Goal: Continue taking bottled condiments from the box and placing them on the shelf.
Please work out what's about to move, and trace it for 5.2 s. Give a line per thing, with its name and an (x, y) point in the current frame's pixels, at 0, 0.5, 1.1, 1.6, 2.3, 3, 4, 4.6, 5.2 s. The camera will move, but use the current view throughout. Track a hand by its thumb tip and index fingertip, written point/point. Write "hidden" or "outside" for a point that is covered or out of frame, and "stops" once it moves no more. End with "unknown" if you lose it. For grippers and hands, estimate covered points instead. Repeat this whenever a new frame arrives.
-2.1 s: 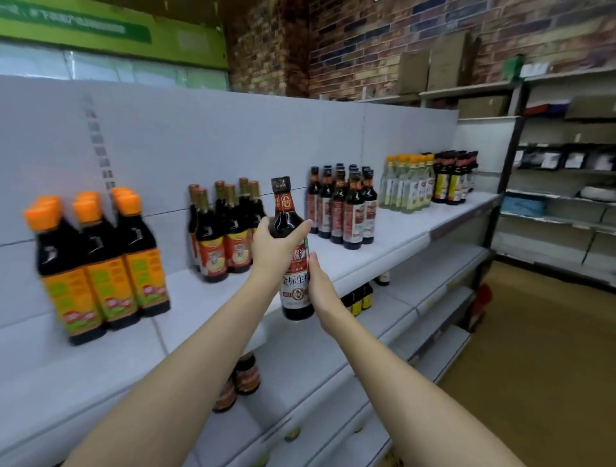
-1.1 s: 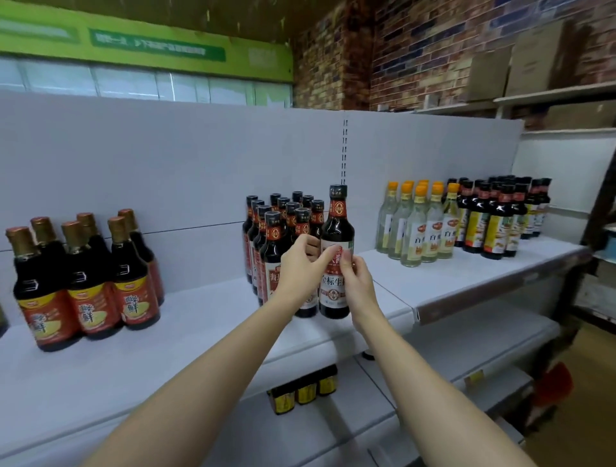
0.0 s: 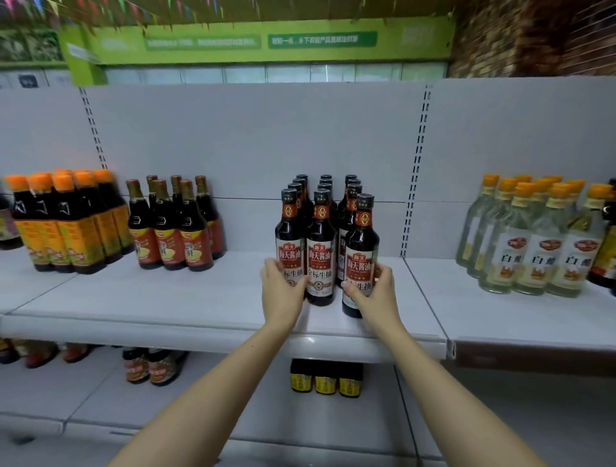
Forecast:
black-capped soy sauce bottle with red and white label: (359, 258) (350, 249) (351, 248) (351, 248) (351, 248) (351, 248) (345, 249) (310, 256) hidden
left hand: (308, 275)/(288, 270) (323, 284)/(288, 260) (313, 283)/(289, 259) (303, 281)/(287, 264) (316, 287)/(288, 272) (310, 285)/(288, 272) (273, 284)/(265, 283) (128, 340)/(129, 342) outside
right hand: (342, 280)/(366, 267) (336, 274)/(361, 265) (334, 290)/(359, 274) (336, 289)/(359, 274) (335, 289)/(361, 274) (336, 289)/(361, 274) (339, 286)/(359, 282) (159, 335)/(161, 336) outside

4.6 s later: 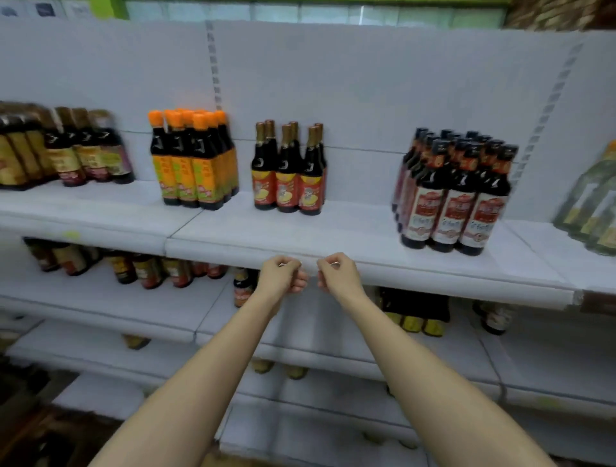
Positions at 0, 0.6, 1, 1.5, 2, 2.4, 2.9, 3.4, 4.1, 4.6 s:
left hand: (296, 266)/(299, 268) (126, 348)/(130, 351) (47, 385)/(53, 389) outside outside outside outside outside outside outside
right hand: (321, 265)/(322, 266) (153, 326)/(154, 330) (83, 365)/(85, 370) outside outside outside outside outside outside outside

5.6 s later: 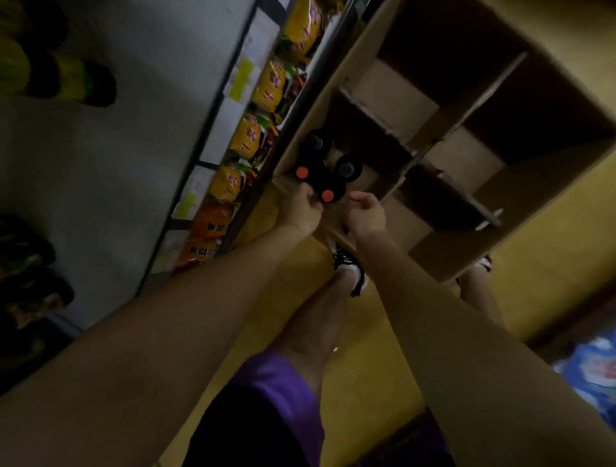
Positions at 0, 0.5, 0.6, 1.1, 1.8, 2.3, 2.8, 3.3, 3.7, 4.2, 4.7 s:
gold-necked sauce bottle with red and yellow label: (332, 188) (333, 193) (334, 195) (390, 217) hidden hidden hidden hidden hidden hidden hidden
left hand: (317, 205)/(315, 201) (331, 199)/(324, 189) (332, 203)/(326, 199) (388, 201)/(351, 260) unknown
right hand: (348, 208)/(348, 201) (355, 212)/(357, 201) (356, 216)/(357, 203) (454, 209)/(437, 164) unknown

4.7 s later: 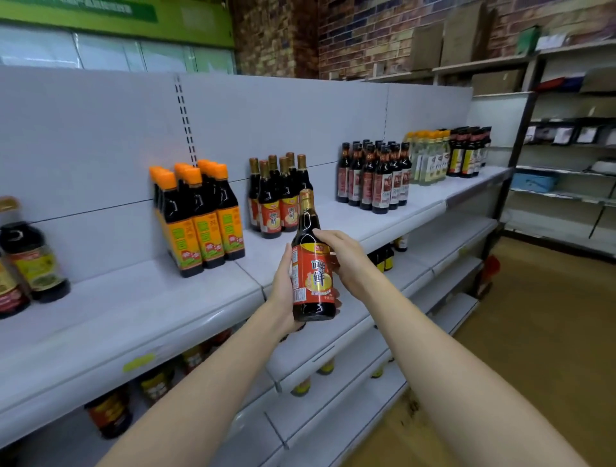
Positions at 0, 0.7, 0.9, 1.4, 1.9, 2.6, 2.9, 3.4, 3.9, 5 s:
gold-necked sauce bottle with red and yellow label: (312, 262) (359, 194) (349, 193) (329, 191) (308, 198) (290, 200) (288, 200) (289, 200) (288, 200) (299, 225)
left hand: (296, 243)/(333, 275) (347, 184)/(364, 200) (335, 186)/(352, 199) (307, 192)/(315, 195) (281, 217)/(287, 224) (298, 226)/(276, 214) (296, 227)/(279, 214) (300, 227)/(280, 213) (301, 233)/(284, 219) (229, 458)/(242, 454)
right hand: (314, 232)/(312, 240) (361, 168)/(358, 181) (349, 171)/(347, 180) (319, 180)/(317, 185) (294, 191)/(288, 194) (277, 193)/(275, 194) (276, 193)/(276, 193) (279, 199)/(279, 191) (280, 204)/(287, 196) (238, 406)/(248, 417)

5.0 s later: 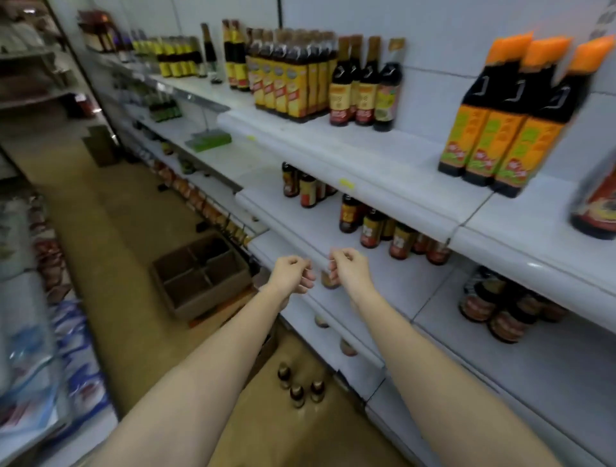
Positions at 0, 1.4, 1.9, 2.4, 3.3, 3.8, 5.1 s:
black-capped soy sauce bottle with red and white label: hidden hidden hidden hidden hidden (176, 197) (207, 254)
left hand: (306, 263)/(311, 271) (142, 243)/(144, 247) (136, 213)/(141, 221) (139, 189)/(143, 199) (165, 176)/(164, 187) (179, 188)/(177, 196) (205, 251)/(211, 253)
right hand: (334, 252)/(330, 263) (166, 245)/(165, 249) (150, 217)/(154, 223) (155, 198)/(157, 204) (160, 190)/(162, 199) (169, 205)/(169, 207) (194, 253)/(198, 252)

